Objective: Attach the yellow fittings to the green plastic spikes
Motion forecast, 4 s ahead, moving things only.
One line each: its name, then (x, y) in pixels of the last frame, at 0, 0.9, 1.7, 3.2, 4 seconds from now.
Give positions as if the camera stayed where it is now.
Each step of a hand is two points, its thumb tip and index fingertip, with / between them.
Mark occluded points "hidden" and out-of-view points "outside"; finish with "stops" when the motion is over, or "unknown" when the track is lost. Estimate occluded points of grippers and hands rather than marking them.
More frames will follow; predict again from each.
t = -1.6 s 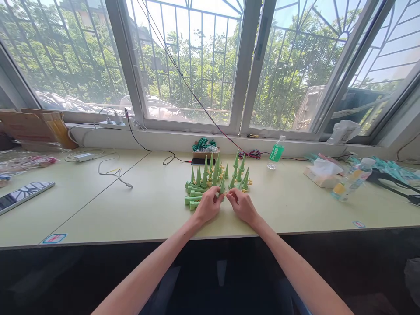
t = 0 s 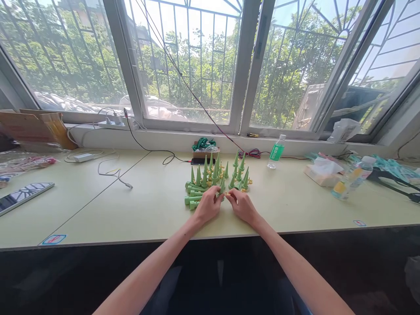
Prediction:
green plastic spike: (222, 186) (222, 187) (222, 190) (221, 197) (220, 199)
left hand: (223, 195)/(222, 194) (224, 195)/(223, 193) (224, 196)/(225, 192) (225, 197)/(226, 201) (225, 198)/(225, 203)

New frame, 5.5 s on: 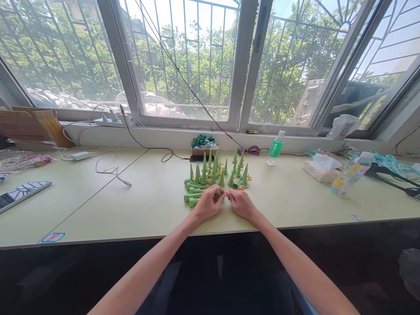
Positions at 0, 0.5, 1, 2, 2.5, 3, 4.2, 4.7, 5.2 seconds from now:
green plastic spike: (219, 194) (220, 193) (221, 192) (225, 189) (241, 186) (257, 165) (246, 165) stops
right hand: (228, 193)/(231, 201) (228, 191)/(231, 201) (239, 186)/(237, 187) (226, 194)/(225, 193) (239, 184)/(240, 184) (258, 163)/(258, 165) (245, 170)/(245, 168) (248, 172)/(249, 169) (230, 190)/(227, 191)

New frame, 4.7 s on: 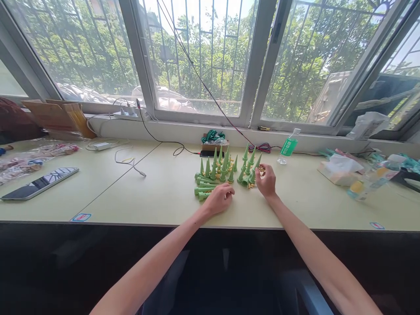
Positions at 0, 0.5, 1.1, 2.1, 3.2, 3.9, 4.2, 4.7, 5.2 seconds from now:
green plastic spike: (203, 191) (203, 191) hidden hidden (222, 179) (228, 186) stops
left hand: (229, 195)/(235, 197) (229, 196)/(235, 198) (210, 186)/(210, 190) (216, 184)/(215, 188) (226, 179)/(224, 183) (232, 178)/(230, 178) (234, 180)/(229, 185) stops
right hand: (258, 169)/(258, 166) (239, 186)/(235, 187) (238, 187)/(235, 188) (238, 187)/(234, 188) (235, 188)/(231, 186) (233, 187)/(233, 186) (235, 186)/(234, 185) (236, 184)/(237, 185) (236, 182)/(235, 183)

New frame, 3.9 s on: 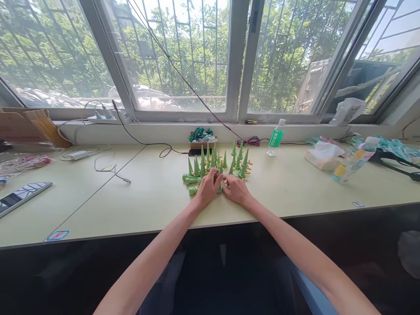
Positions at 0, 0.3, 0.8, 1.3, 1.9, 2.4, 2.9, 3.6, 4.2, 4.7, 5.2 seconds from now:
left hand: (222, 175)/(220, 175) (224, 177)/(220, 182) (224, 179)/(218, 183) (222, 178)/(217, 182) (222, 177)/(217, 180) (222, 177)/(218, 180) (222, 178)/(219, 181) (227, 185)/(223, 181) (227, 182)/(223, 182) (224, 179)/(221, 181) (224, 179)/(220, 183)

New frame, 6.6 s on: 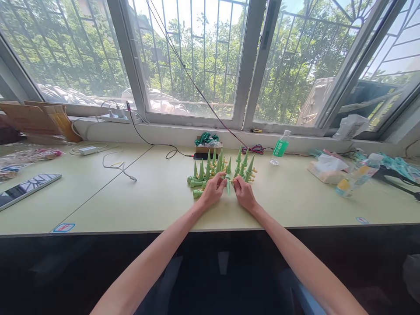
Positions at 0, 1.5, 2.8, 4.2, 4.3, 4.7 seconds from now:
left hand: (227, 180)/(228, 176) (223, 174)/(225, 191) (232, 186)/(233, 185) (229, 183)/(228, 178) (229, 184)/(228, 178) (230, 183)/(228, 175)

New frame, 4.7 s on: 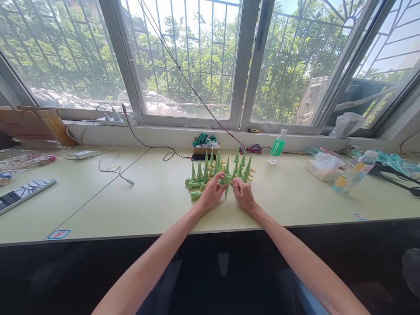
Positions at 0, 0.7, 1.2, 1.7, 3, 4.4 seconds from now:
left hand: (228, 184)/(227, 175) (221, 174)/(226, 197) (223, 177)/(229, 195) (230, 184)/(230, 181) (228, 177)/(227, 181) (226, 179)/(226, 177)

